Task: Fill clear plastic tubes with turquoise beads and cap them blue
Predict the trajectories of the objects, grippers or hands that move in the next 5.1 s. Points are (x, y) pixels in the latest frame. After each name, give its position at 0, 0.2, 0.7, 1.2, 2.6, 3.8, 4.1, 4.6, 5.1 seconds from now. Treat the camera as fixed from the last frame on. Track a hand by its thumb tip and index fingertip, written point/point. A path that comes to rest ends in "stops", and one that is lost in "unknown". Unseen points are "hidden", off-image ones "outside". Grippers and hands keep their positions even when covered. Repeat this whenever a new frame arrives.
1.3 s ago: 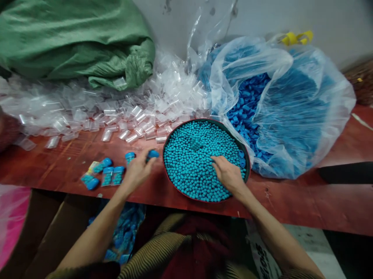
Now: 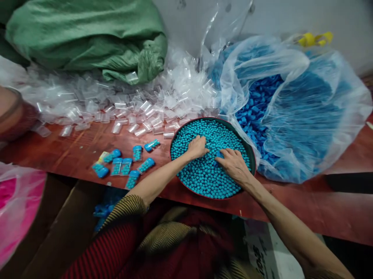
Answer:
clear tube of turquoise beads: hidden (206, 148) (205, 146) (202, 147) (202, 155) (202, 161) stops
blue plastic cap: (220, 155) (216, 158) (217, 150) (209, 147) (213, 153) (205, 155) (204, 154) (204, 160) (203, 158)
left hand: (208, 151)/(205, 143) (208, 151)/(207, 145) (206, 147)/(205, 144) (203, 150)/(204, 146) (205, 155)/(205, 154) (209, 157)/(208, 150) (207, 158)/(206, 151) (208, 161)/(205, 157) (206, 161)/(205, 155)
right hand: (220, 162)/(216, 160) (218, 161)/(218, 160) (216, 153)/(217, 147) (220, 156)/(212, 149) (215, 153)/(212, 152) (213, 164)/(205, 158) (211, 160)/(209, 150) (209, 164)/(204, 162) (213, 166)/(206, 158)

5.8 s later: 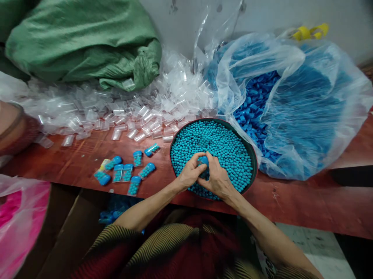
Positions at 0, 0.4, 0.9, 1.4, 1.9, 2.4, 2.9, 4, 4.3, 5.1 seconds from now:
clear tube of turquoise beads: (203, 167) (203, 171) (139, 155) (135, 157) stops
blue plastic cap: (203, 160) (201, 163) (141, 152) (136, 152) stops
clear tube of turquoise beads: hidden hidden hidden hidden (206, 142) (205, 145) (204, 150) (204, 156) (203, 159) (208, 163)
blue plastic cap: hidden hidden hidden hidden (260, 131) (221, 152) (211, 146) (207, 152) (205, 154) (208, 157)
left hand: (209, 165)/(208, 156) (208, 165)/(207, 162) (144, 150)/(142, 142) (204, 141)/(201, 134) (209, 145)/(206, 142) (205, 146)/(205, 143) (207, 150)/(207, 150) (208, 157)/(209, 146) (208, 158)/(209, 150) (211, 164)/(212, 150)
right hand: (195, 174)/(204, 152) (194, 175)/(200, 155) (245, 136)/(240, 134) (246, 131)/(247, 129) (254, 129)/(258, 129) (222, 155)/(224, 151) (214, 150)/(210, 143) (212, 155)/(210, 157) (212, 160)/(208, 159) (198, 175)/(210, 148)

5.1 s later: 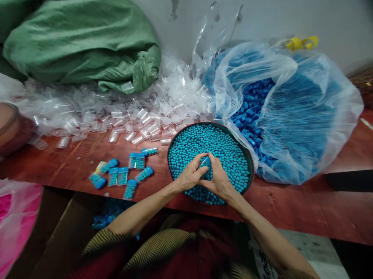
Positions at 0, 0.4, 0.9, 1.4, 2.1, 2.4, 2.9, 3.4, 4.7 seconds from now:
bead-filled tube with blue cap: (109, 166) (109, 166) (109, 166) (109, 166) (109, 166) (80, 188) (76, 189) hidden hidden
bead-filled tube with blue cap: (122, 176) (122, 176) (122, 176) (122, 176) (112, 183) hidden hidden hidden hidden
clear tube of turquoise beads: (205, 167) (205, 169) (201, 170) (143, 157) hidden hidden hidden hidden hidden
blue plastic cap: (205, 160) (204, 162) (201, 161) (143, 152) hidden hidden hidden hidden hidden
left hand: (208, 168)/(209, 154) (207, 166)/(209, 160) (203, 163)/(202, 158) (150, 161)/(150, 153) (146, 170)/(144, 161) (119, 181)/(114, 178) (118, 168)/(110, 162) (106, 199)/(98, 192) (96, 132)/(84, 133)
right hand: (196, 179)/(207, 151) (196, 174)/(207, 153) (194, 175)/(199, 154) (194, 175)/(194, 157) (202, 175)/(198, 168) (202, 175)/(198, 168) (212, 169)/(208, 164) (202, 179)/(197, 175) (201, 149)/(199, 146)

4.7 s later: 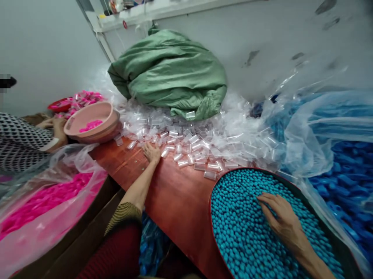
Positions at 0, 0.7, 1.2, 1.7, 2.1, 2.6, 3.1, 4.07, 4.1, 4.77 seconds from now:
handful of empty clear tubes: (185, 153) (199, 155) (227, 150) (244, 164) (260, 176) (257, 183) (249, 178) (256, 184) stops
row of clear plastic tubes: hidden hidden hidden hidden hidden hidden hidden (249, 213) (248, 214) (253, 226)
left hand: (156, 143)/(148, 141) (170, 131)/(165, 129) (205, 130)/(200, 126) (254, 147)/(254, 143) (279, 173)/(279, 162) (250, 161)/(255, 157) (236, 183)/(239, 172) (247, 213)/(250, 207) (247, 215)/(247, 210) (248, 238)/(251, 232)
right hand: (260, 205)/(256, 198) (261, 181)/(258, 174) (253, 143)/(255, 139) (257, 156)/(255, 150) (269, 180)/(265, 173) (284, 198)/(275, 187) (256, 183)/(254, 179) (255, 221)/(249, 212) (255, 224)/(249, 213) (261, 233)/(256, 224)

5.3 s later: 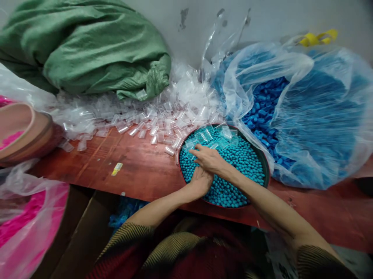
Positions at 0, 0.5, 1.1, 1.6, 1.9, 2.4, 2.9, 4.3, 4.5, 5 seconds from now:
row of clear plastic tubes: (204, 170) (201, 161) (193, 159) (204, 163) (207, 170) (206, 171) (209, 171) (209, 169) (209, 169) (213, 170)
left hand: (209, 177)/(214, 170) (202, 177)/(204, 170) (192, 177)/(194, 169) (199, 176)/(205, 171) (205, 174)/(208, 162) (205, 176)/(206, 166) (207, 176)/(210, 161) (205, 179)/(209, 163) (206, 179)/(211, 158) (212, 182)/(213, 157)
right hand: (198, 160)/(192, 155) (202, 158)/(199, 158) (199, 161)/(192, 156) (211, 166)/(209, 166) (212, 165)/(208, 167) (213, 145)/(213, 145) (212, 163)/(207, 161) (211, 162)/(205, 158) (212, 160)/(206, 156) (215, 158)/(210, 147)

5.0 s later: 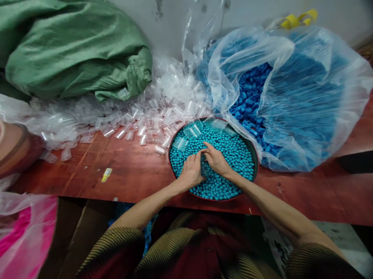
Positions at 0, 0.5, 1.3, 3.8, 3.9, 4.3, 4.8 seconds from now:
row of clear plastic tubes: (203, 165) (201, 167) (196, 162) (202, 154) (201, 156) (202, 155) (200, 159)
right hand: (205, 153)/(200, 142) (201, 154)/(198, 147) (215, 150)/(211, 149) (205, 138)/(201, 140) (198, 147)/(196, 143) (220, 140)/(222, 136) (212, 126)/(205, 124)

